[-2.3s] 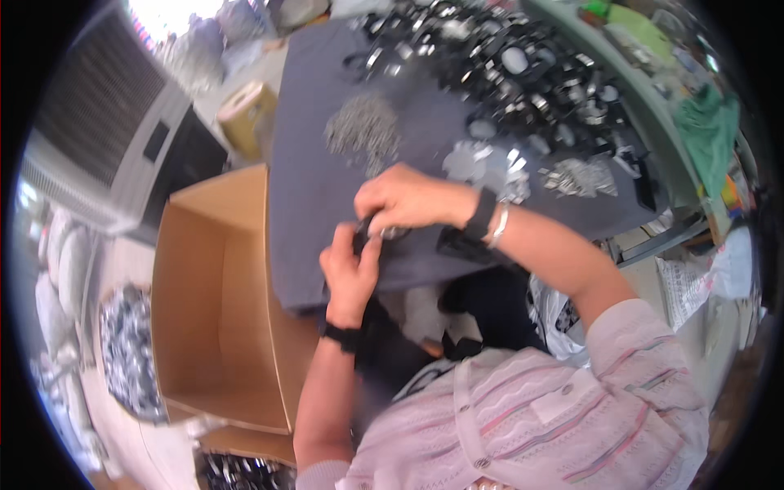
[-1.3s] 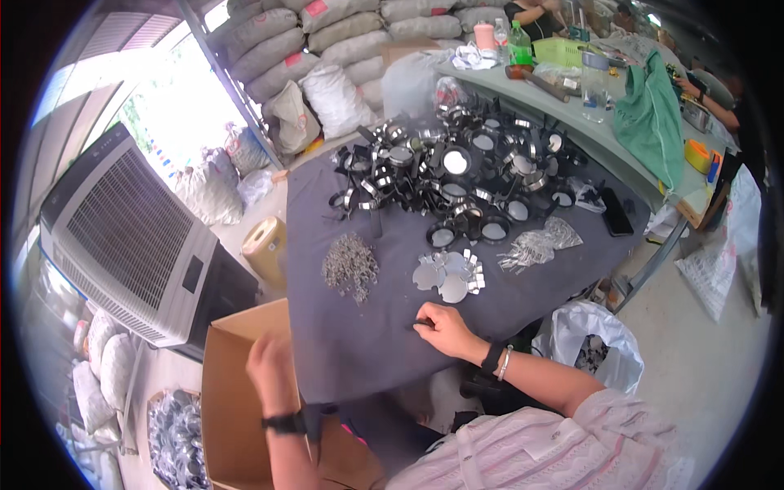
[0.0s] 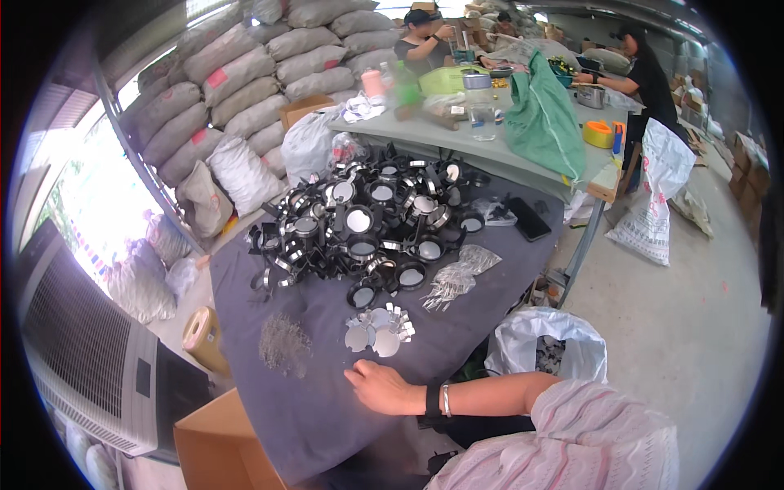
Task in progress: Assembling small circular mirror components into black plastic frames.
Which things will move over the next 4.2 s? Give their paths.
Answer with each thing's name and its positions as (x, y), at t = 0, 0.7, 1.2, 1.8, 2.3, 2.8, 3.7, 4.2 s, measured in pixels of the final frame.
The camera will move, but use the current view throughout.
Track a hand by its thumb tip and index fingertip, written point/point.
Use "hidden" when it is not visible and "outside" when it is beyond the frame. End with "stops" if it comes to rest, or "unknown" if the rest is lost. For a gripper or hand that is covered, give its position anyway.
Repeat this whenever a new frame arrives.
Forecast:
black plastic ring frame with handle: hidden (252, 484) (317, 397) (309, 401) stops
left hand: (223, 487)/(221, 483) outside (332, 423)/(331, 419) (327, 409)/(306, 396) (326, 411)/(308, 398) (326, 410)/(307, 397) (321, 412)/(305, 396) (319, 412)/(303, 397)
right hand: (359, 389)/(353, 378) (358, 385)/(356, 374) (333, 417)/(345, 421) (312, 353)/(317, 353) (325, 350)/(325, 348) (326, 335)/(326, 331) (316, 343)/(318, 343) (378, 316)/(375, 314)

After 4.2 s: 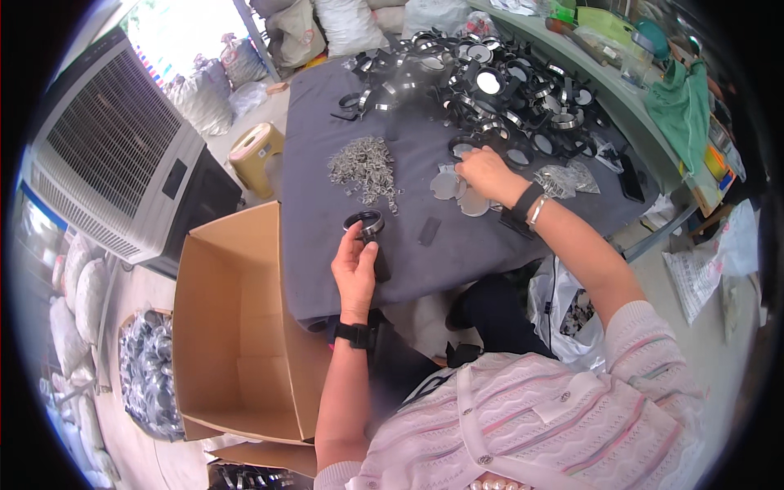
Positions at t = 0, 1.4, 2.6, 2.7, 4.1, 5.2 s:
right hand: (470, 178)/(467, 174) (381, 233)/(377, 229) (408, 184)/(407, 180) (409, 180)/(408, 176) (372, 234)/(373, 233) (525, 192)/(528, 190)

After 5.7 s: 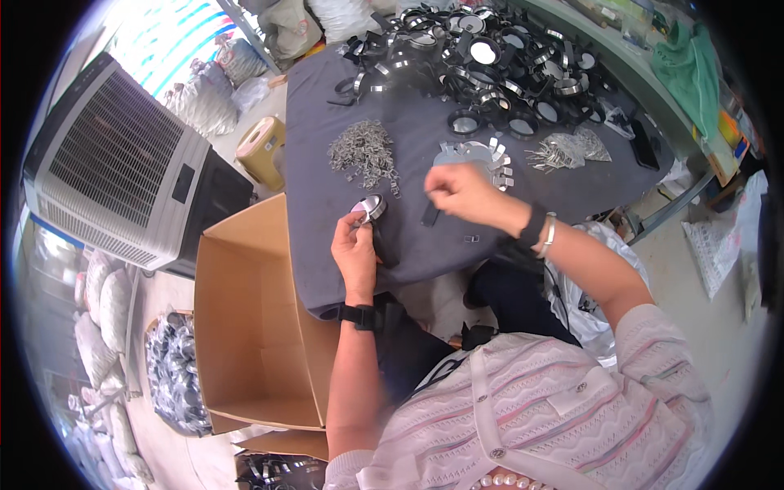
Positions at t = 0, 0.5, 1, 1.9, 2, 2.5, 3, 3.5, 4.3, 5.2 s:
black plastic ring frame with handle: (370, 212) (368, 216) (368, 215) (369, 216) (374, 214) (385, 224) (366, 237) (373, 240) (381, 223) hidden
small flat black tool: (430, 214) hidden hidden (429, 210) (429, 214) (424, 212) (377, 225) (371, 225) (450, 200) (441, 210)
round mirror disc with tab: (369, 206) (364, 209) (362, 209) (369, 209) (374, 208) (386, 219) (369, 229) (376, 224) (386, 218) hidden
left hand: (365, 225)/(365, 215) (365, 223)/(365, 218) (365, 225)/(366, 218) (360, 226)/(354, 220) (362, 227)/(357, 223) (367, 233)/(365, 236) (363, 231)/(363, 235) (378, 241)/(369, 241) (361, 224)/(362, 230) (207, 393)/(210, 385)
right hand: (434, 194)/(433, 193) (382, 221)/(379, 222) (374, 218)/(374, 206) (438, 211)/(434, 200) (435, 215)/(434, 209) (434, 219)/(429, 210) (380, 235)/(376, 223) (378, 235)/(378, 223) (435, 207)/(441, 204) (437, 219)/(445, 211)

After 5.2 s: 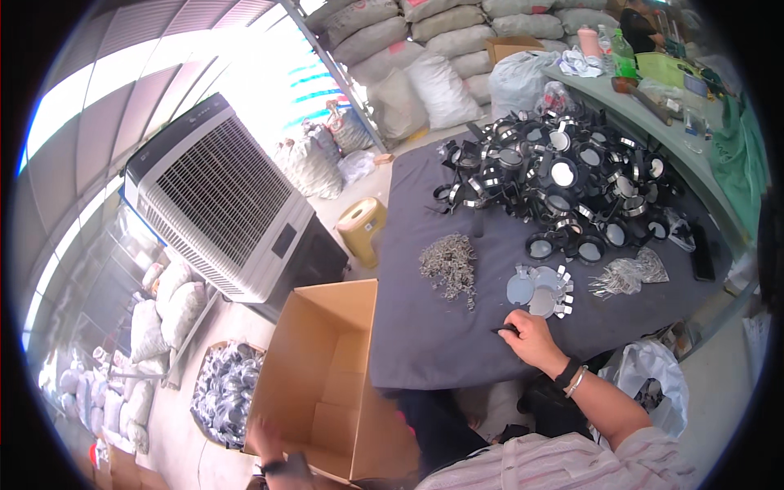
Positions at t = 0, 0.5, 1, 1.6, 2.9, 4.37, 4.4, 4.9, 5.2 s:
black plastic ring frame with handle: hidden hidden hidden hidden (249, 435) (444, 316) stops
small flat black tool: (506, 328) (502, 332) (514, 322) (522, 319) hidden (505, 328) stops
left hand: (255, 419)/(261, 415) outside outside outside (291, 440)/(291, 443) (447, 333)/(436, 310) (449, 333)/(438, 310) stops
right hand: (502, 334)/(511, 328) (501, 335)/(507, 329) (510, 321)/(517, 321) (520, 317)/(520, 311) (507, 317)/(509, 312) (519, 315)/(519, 312) (531, 306)/(531, 303) (478, 299)/(477, 292) (482, 295)/(482, 293)

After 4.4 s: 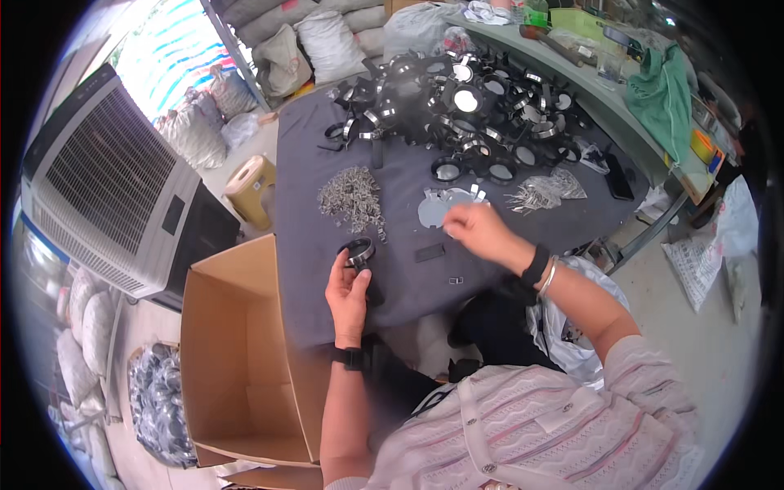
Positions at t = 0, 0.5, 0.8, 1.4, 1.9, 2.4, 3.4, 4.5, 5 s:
left hand: (365, 272)/(348, 250) (371, 275)/(352, 254) (372, 274)/(354, 253) (370, 273)/(353, 253) (370, 274)/(352, 254) (370, 274)/(352, 254) (377, 272)/(358, 252) stops
right hand: (449, 229)/(449, 228) (389, 232)/(386, 225) (391, 229)/(391, 227) (392, 214)/(391, 214) (386, 208)/(388, 209) (399, 215)/(393, 210) (362, 180)/(351, 159) (345, 183)/(329, 164) (341, 191)/(326, 173)

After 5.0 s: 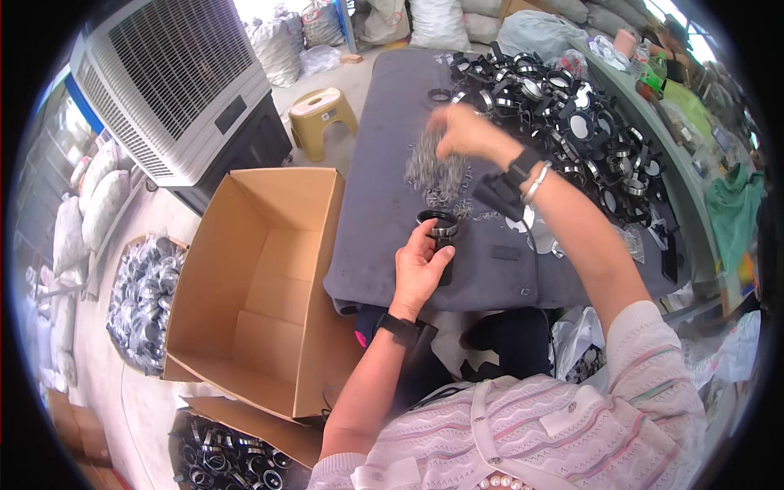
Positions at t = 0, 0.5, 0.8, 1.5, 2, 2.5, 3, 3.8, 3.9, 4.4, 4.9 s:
round mirror disc with tab: hidden hidden hidden hidden hidden hidden hidden (521, 214) (519, 216) (510, 250) (439, 221)
tangled clump of small metal springs: (436, 165) (439, 125) (426, 160) (427, 152) stops
right hand: (442, 154)/(432, 130) (436, 110)/(434, 90) (420, 150)/(422, 131) (487, 184)/(487, 175) (496, 192)/(492, 191) (477, 244)/(481, 238) (521, 201)/(515, 196) (536, 224)/(539, 213) (535, 235)/(539, 226) (525, 276)/(526, 271) (458, 233)/(460, 224)

